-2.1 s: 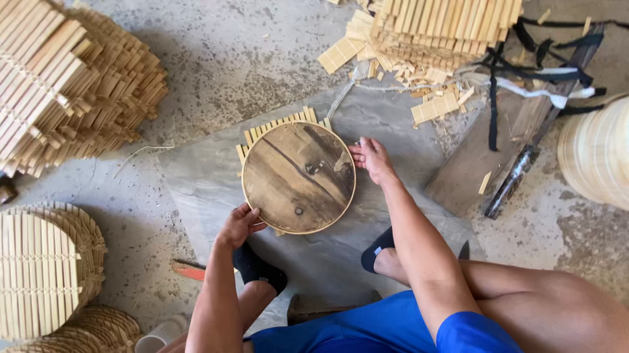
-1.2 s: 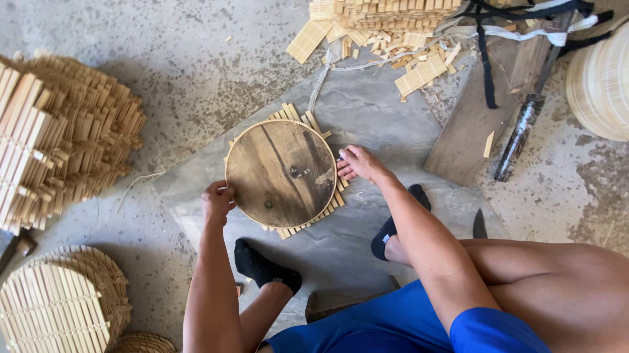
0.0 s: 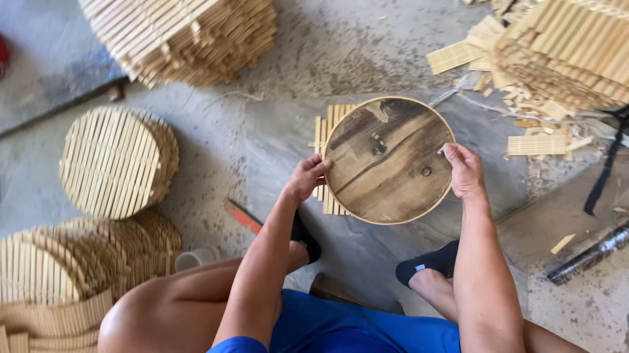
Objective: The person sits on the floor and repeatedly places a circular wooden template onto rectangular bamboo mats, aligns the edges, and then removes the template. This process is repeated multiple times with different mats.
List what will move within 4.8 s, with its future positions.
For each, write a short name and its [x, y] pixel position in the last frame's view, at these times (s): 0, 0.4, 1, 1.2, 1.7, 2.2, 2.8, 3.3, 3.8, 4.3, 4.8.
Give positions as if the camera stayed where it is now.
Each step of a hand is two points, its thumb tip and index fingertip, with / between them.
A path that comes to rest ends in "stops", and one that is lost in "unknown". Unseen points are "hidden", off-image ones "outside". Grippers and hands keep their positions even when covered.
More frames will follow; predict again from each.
round wooden template: [389, 161] [374, 154] [374, 152] [374, 148] [372, 146] [373, 147] [370, 146] [371, 144] [371, 142] [374, 148] [376, 147]
left hand: [323, 162]/[329, 158] [333, 182]/[336, 183] [320, 162]/[319, 160] [317, 158]/[317, 157] [316, 156]/[316, 154] [318, 155]/[317, 154] [318, 152]/[318, 152] [316, 150]/[315, 150] [316, 149]/[315, 149] [316, 155]/[318, 156] [320, 155]/[319, 154]

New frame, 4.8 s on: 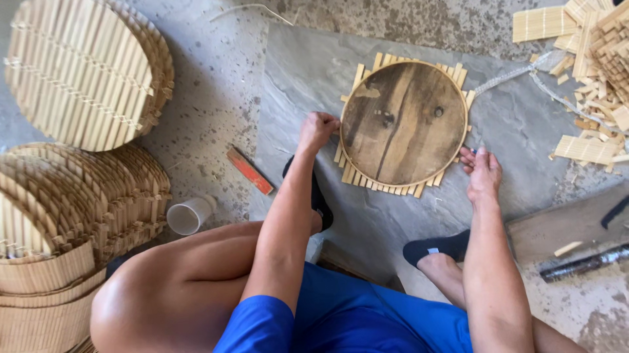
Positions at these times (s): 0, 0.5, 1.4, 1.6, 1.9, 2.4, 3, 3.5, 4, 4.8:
round wooden template: [403, 124] [397, 116] [391, 120] [391, 116] [394, 116] [393, 121] [395, 120] [395, 119] [386, 112] [386, 108]
small blue marker: [474, 151] [466, 146] [467, 140] [433, 159] [384, 186] hidden hidden hidden hidden hidden
left hand: [337, 122]/[335, 120] [332, 115]/[330, 112] [399, 152]/[405, 97] [396, 153]/[402, 100] [401, 154]/[408, 98] [402, 155]/[406, 99] [402, 153]/[407, 97] [402, 154]/[404, 99] [388, 125]/[397, 89] [396, 124]/[394, 101]
right hand: [482, 148]/[473, 151] [476, 142]/[466, 144] [480, 136]/[470, 138] [458, 131]/[452, 134] [383, 197]/[392, 193] [384, 194]/[388, 192] [375, 194]/[382, 190] [371, 192]/[375, 189] [396, 178]/[399, 178] [327, 86]/[328, 83]

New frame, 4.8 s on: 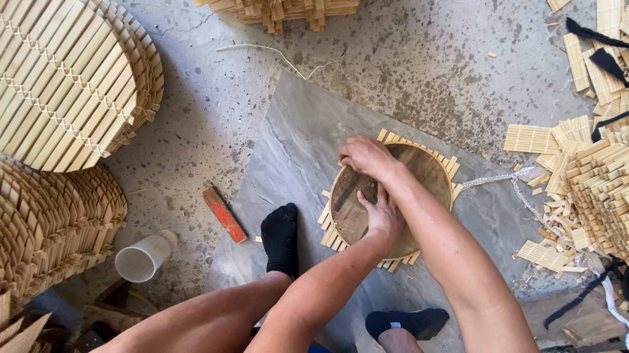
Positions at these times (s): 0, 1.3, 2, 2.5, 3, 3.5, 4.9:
round wooden template: [391, 200] [390, 207] [393, 206] [394, 207] [390, 205] [389, 202] [388, 180]
small blue marker: hidden hidden [459, 233] [443, 252] hidden hidden hidden
left hand: [397, 220]/[400, 195] [400, 242]/[418, 194] [402, 246]/[422, 198] [401, 246]/[421, 197] [393, 233]/[411, 192] [390, 215]/[406, 185] [392, 190]/[402, 167]
right hand: [343, 163]/[343, 159] [450, 170]/[451, 169] [463, 234]/[464, 233] [443, 255]/[444, 253] [402, 271]/[403, 266] [321, 207]/[322, 195] [352, 186]/[353, 179]

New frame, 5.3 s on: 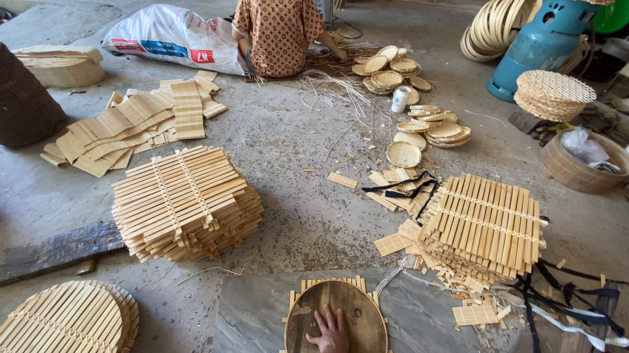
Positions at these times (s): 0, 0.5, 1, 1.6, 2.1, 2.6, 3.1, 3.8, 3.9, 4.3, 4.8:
round wooden template: [335, 326] [329, 320] [328, 317] [332, 315] [314, 316] [200, 344] outside stops
bamboo slat mat: [334, 324] [334, 324] [334, 324] [334, 324] [334, 324] [334, 324] [337, 332] [279, 196] [220, 170] [163, 189] [192, 194]
small blue marker: hidden hidden hidden [394, 321] [364, 324] [371, 336] [378, 348] outside outside outside [381, 352]
left hand: [339, 332]/[339, 308] [343, 352]/[329, 300] [337, 345]/[330, 299] [338, 349]/[332, 299] [260, 296]/[252, 302] [214, 285]/[212, 284] [284, 320]/[280, 329] [227, 234]/[231, 230] [194, 213]/[194, 211] [152, 215]/[152, 221] [198, 210]/[207, 231]
right hand: [307, 339]/[312, 324] [331, 314]/[330, 305] outside [396, 326]/[395, 322] [370, 327]/[370, 329] outside [385, 350]/[379, 350] outside outside/[389, 351] [392, 346]/[381, 346] [392, 335]/[381, 334]

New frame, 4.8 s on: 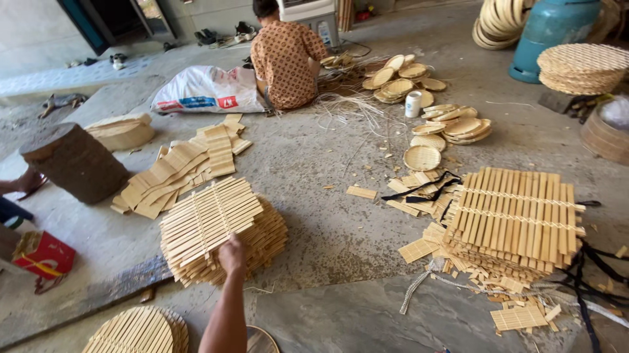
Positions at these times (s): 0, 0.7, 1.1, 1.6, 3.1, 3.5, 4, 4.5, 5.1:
bamboo slat mat: [210, 220] [234, 213] stops
bamboo slat mat: [516, 214] [543, 212] [564, 227] [550, 194] [434, 256] [363, 346] [367, 350] [364, 343] [374, 302]
small blue marker: outside [425, 350] outside [435, 327] hidden outside outside [419, 350] hidden
left hand: [235, 231]/[246, 248] [460, 231]/[450, 211] [463, 245]/[458, 235] [457, 203]/[449, 204] [356, 274]/[363, 274] outside [321, 351]/[318, 350] [321, 340]/[323, 345] [324, 316]/[319, 318]
right hand: [448, 338]/[436, 336] [433, 343]/[421, 341] [438, 340]/[427, 340] [445, 325]/[432, 324] [453, 344]/[443, 344] outside outside [423, 348]/[420, 350] [430, 311]/[427, 307]

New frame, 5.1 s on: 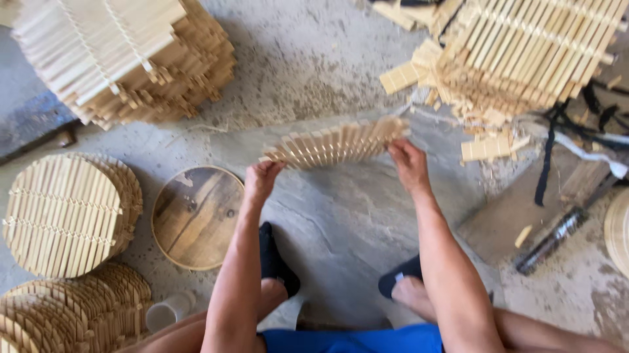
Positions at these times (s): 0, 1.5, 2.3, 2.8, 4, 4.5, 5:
round wooden template: [201, 218] [201, 218] [195, 222] [243, 169] [319, 181] [317, 177] [315, 175]
bamboo slat mat: [334, 143] [325, 175] [327, 183] stops
small blue marker: hidden [375, 180] [393, 179] hidden [380, 180] [386, 175] [388, 175]
left hand: [280, 161]/[276, 164] [274, 188]/[273, 180] [171, 255]/[178, 253] [217, 214]/[223, 211] [273, 192]/[273, 192] [273, 191]/[273, 190] [274, 185]/[273, 185]
right hand: [392, 145]/[389, 142] [379, 179]/[378, 180] [396, 175]/[391, 176] [377, 170]/[372, 169] [384, 175]/[381, 177] [389, 173]/[385, 175] [392, 172]/[388, 174]

